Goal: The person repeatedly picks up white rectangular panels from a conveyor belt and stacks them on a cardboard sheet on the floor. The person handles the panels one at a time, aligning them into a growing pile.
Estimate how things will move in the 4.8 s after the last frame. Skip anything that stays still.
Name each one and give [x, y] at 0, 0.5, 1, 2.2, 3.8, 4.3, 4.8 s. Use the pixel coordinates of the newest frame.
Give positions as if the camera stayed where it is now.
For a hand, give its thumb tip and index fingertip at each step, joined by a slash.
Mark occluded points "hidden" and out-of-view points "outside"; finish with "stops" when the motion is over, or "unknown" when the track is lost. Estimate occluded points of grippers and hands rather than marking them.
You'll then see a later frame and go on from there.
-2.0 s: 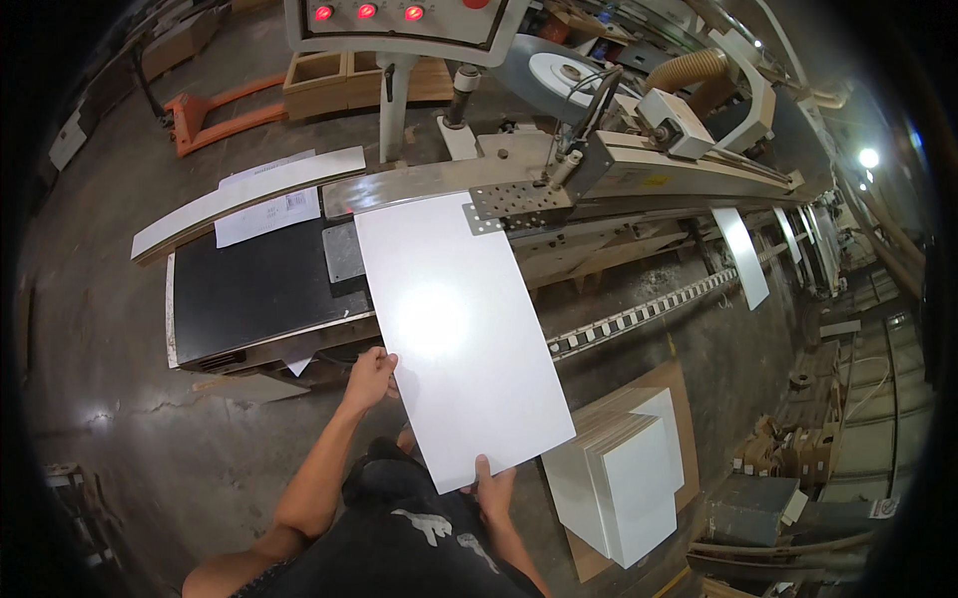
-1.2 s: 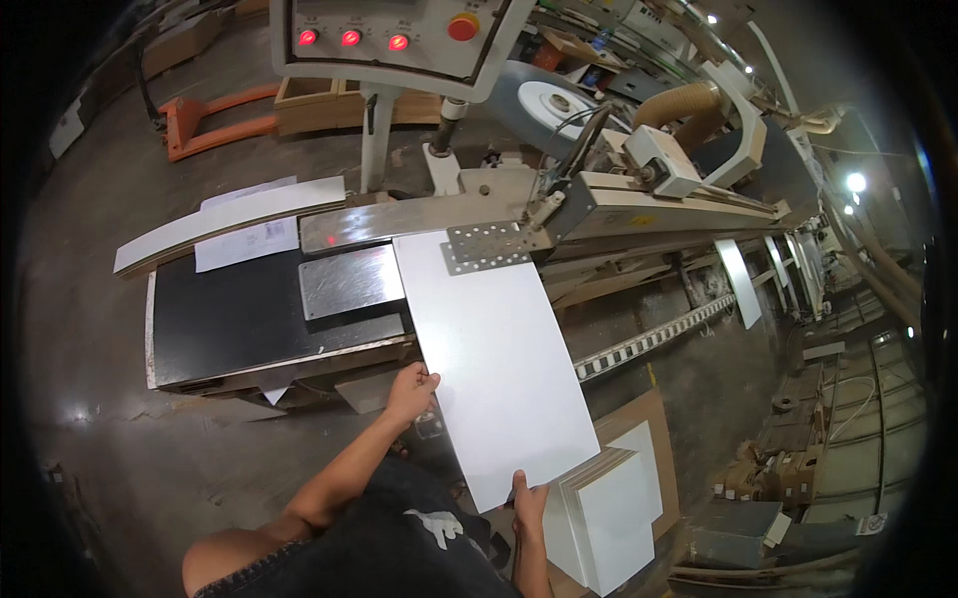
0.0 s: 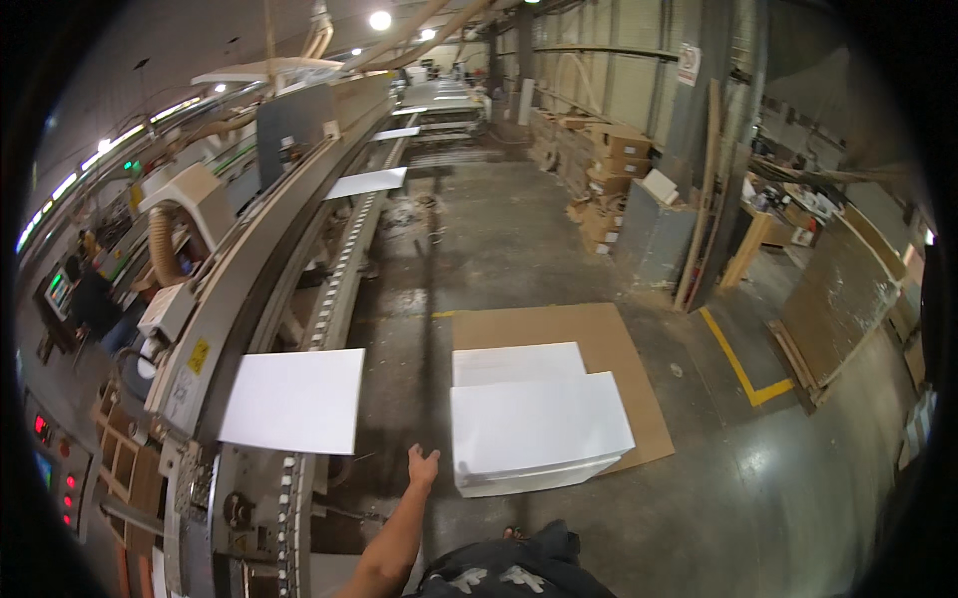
white rectangular panel: [539, 423] [543, 425] [530, 437] [303, 565] [274, 451] [354, 217] [354, 217]
white rectangular panel: hidden hidden hidden [521, 423] [521, 423] [539, 424] [540, 431]
left hand: [433, 454]/[416, 447] [476, 477]/[453, 467] [454, 509]/[443, 506] outside [251, 494]/[241, 495] [473, 466]/[460, 468] [481, 504]/[472, 502]
right hand: [589, 568]/[591, 571] [604, 587]/[598, 594] [631, 522]/[628, 528] [413, 535]/[420, 536] [500, 541]/[502, 539] [617, 586]/[613, 590] [620, 568]/[618, 574]

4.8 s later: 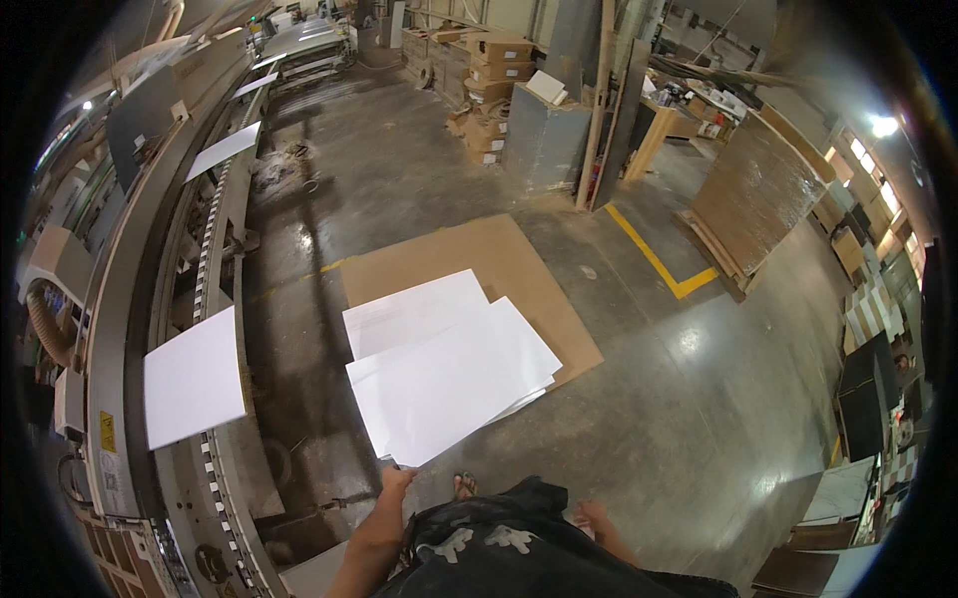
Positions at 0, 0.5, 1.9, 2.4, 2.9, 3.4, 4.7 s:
white rectangular panel: [452, 381] [405, 437] outside outside [247, 525] [220, 479] [179, 288]
white rectangular panel: hidden [470, 352] [470, 352] [470, 352] [470, 352] [470, 352] [454, 380]
left hand: [417, 472]/[408, 470] [357, 531]/[349, 528] outside outside [243, 580]/[249, 581] [218, 544]/[203, 543] [415, 450]/[393, 456]
right hand: [579, 503]/[578, 508] [530, 408]/[536, 410] outside outside [313, 544]/[318, 538] [469, 512]/[478, 508] [574, 467]/[572, 473]

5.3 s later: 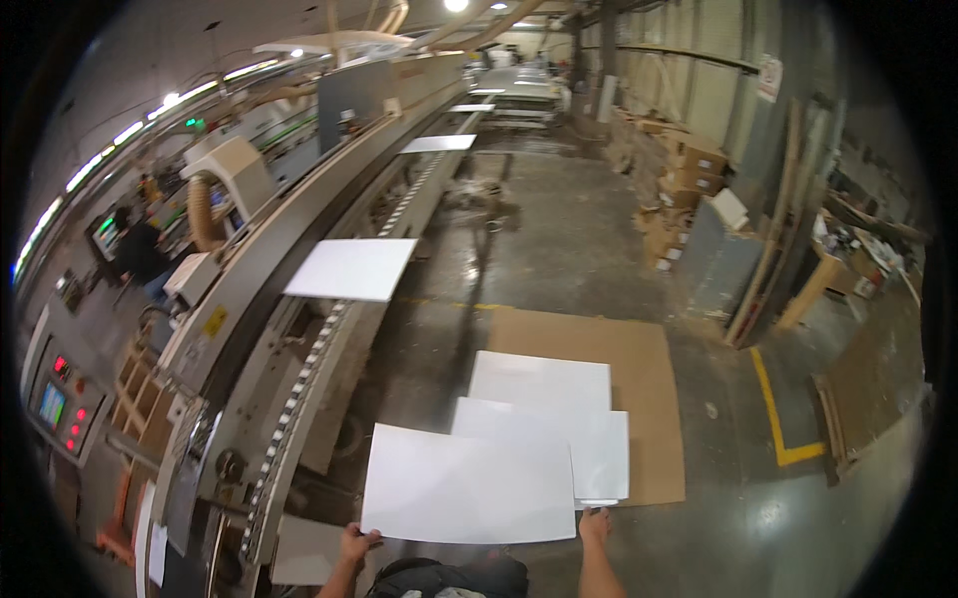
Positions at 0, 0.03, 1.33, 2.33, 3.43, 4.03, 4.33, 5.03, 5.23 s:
white rectangular panel: [470, 486] [460, 487] [242, 517] [281, 450] [333, 277] stops
white rectangular panel: [576, 440] [576, 440] [576, 440] [576, 440] [542, 448] [542, 459] [508, 468] [345, 495] [315, 512]
left hand: [383, 528]/[379, 525] [367, 530]/[363, 528] [239, 555]/[248, 556] [254, 487]/[260, 490] [472, 485]/[462, 476] [461, 514]/[455, 506] [407, 516]/[403, 510] [253, 532]/[253, 530] [236, 553]/[245, 553]
right hand: [590, 515]/[605, 516] [580, 509]/[597, 510] [319, 547]/[331, 537] [354, 462]/[378, 462] outside outside [597, 532]/[604, 535] [471, 509]/[479, 518] [446, 513]/[454, 510]

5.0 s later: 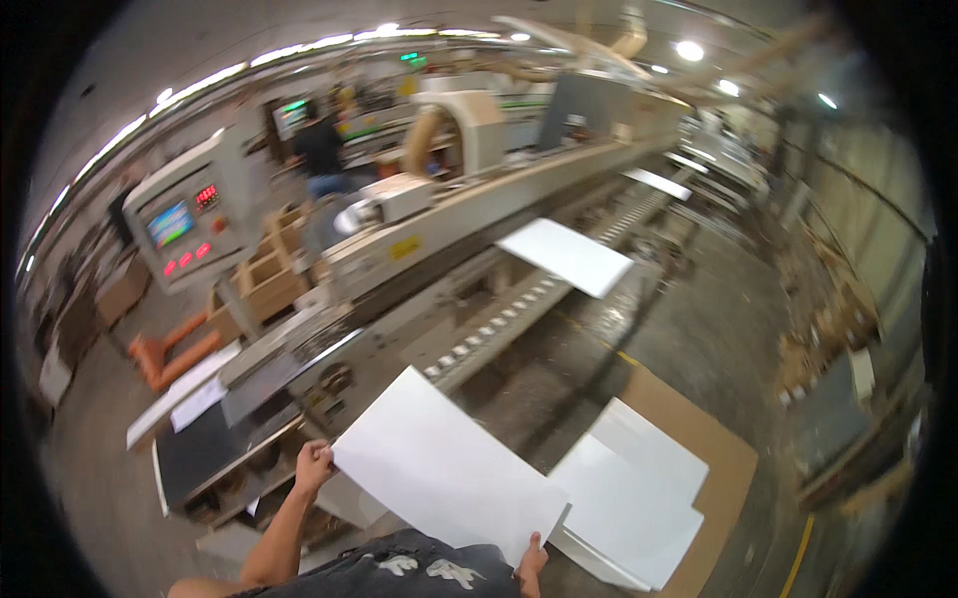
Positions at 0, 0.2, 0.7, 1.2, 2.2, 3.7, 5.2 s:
white rectangular panel: [446, 466] [402, 465] [341, 445] [332, 430] [415, 375] [643, 204] [643, 204]
white rectangular panel: [629, 511] [629, 511] [629, 511] [629, 511] [629, 511] [619, 526] [364, 465]
left hand: [329, 450]/[328, 447] [291, 455]/[298, 459] [292, 464]/[301, 472] [292, 455]/[300, 464] [364, 388]/[372, 394] [524, 536]/[521, 529] [282, 463]/[290, 474]
right hand: [537, 533]/[534, 543] [520, 526]/[525, 527] [402, 529]/[417, 523] [366, 518]/[383, 517] [450, 499]/[458, 493] outside [455, 533]/[470, 528]

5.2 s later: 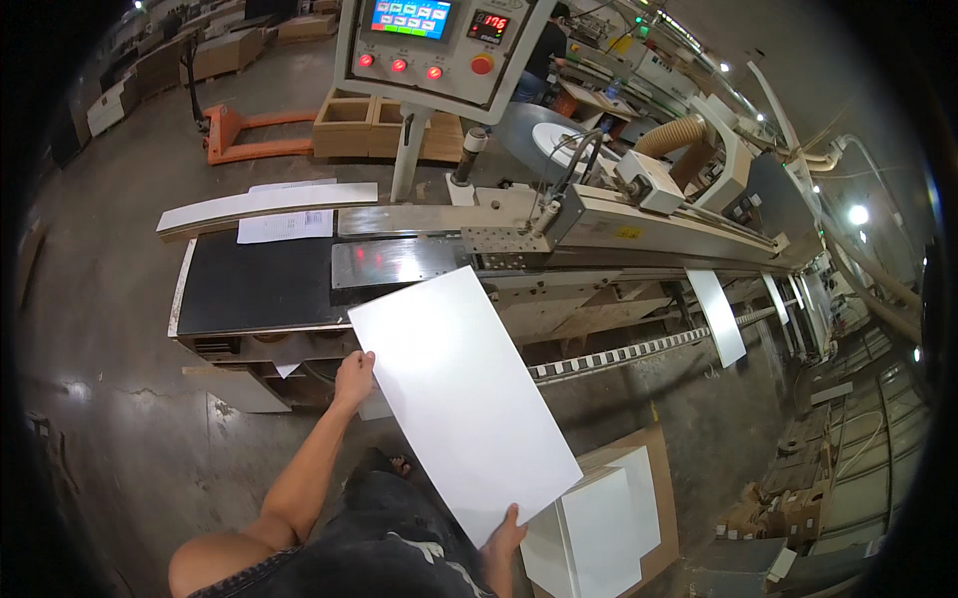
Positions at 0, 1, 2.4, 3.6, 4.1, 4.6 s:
white rectangular panel: [461, 401] [469, 348] [754, 309] stops
white rectangular panel: [599, 535] [599, 535] [618, 545] [595, 524] [539, 481] [458, 405]
left hand: [371, 355]/[371, 369] [411, 343]/[407, 351] [567, 502]/[571, 483] [527, 490]/[523, 478] [459, 422]/[456, 401] [357, 360]/[365, 365]
right hand: [514, 507]/[520, 504] [475, 464]/[483, 466] outside [554, 591]/[551, 597] [533, 531]/[519, 529] [526, 508]/[515, 505]

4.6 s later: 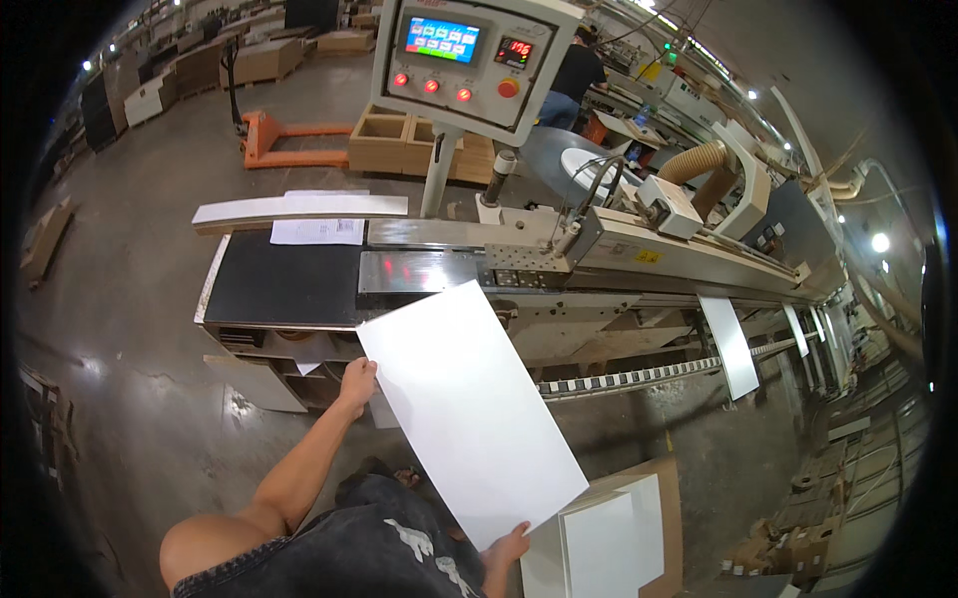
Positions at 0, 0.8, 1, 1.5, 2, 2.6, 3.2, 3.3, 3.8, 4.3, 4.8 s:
white rectangular panel: [469, 411] [472, 361] [487, 366] [550, 376] [598, 371] [719, 369] stops
white rectangular panel: [602, 550] [602, 550] [602, 550] [602, 550] [602, 550] [601, 565] [591, 567] [588, 565] [601, 530] [518, 451] [469, 398]
left hand: [376, 363]/[383, 369] [410, 370]/[413, 371] [432, 368]/[435, 368] [488, 359]/[486, 364] [549, 351]/[539, 342] [556, 523]/[554, 495] [527, 532]/[523, 528] [523, 527]/[523, 524] [558, 508]/[563, 496] [440, 386]/[445, 379] [395, 352]/[397, 355]
right hand: [528, 522]/[517, 519] [462, 483]/[458, 483] [484, 480]/[480, 479] [537, 461]/[536, 473] [499, 553]/[493, 554] outside outside outside [565, 597]/[553, 583] [562, 553]/[544, 542] [499, 510]/[511, 511]

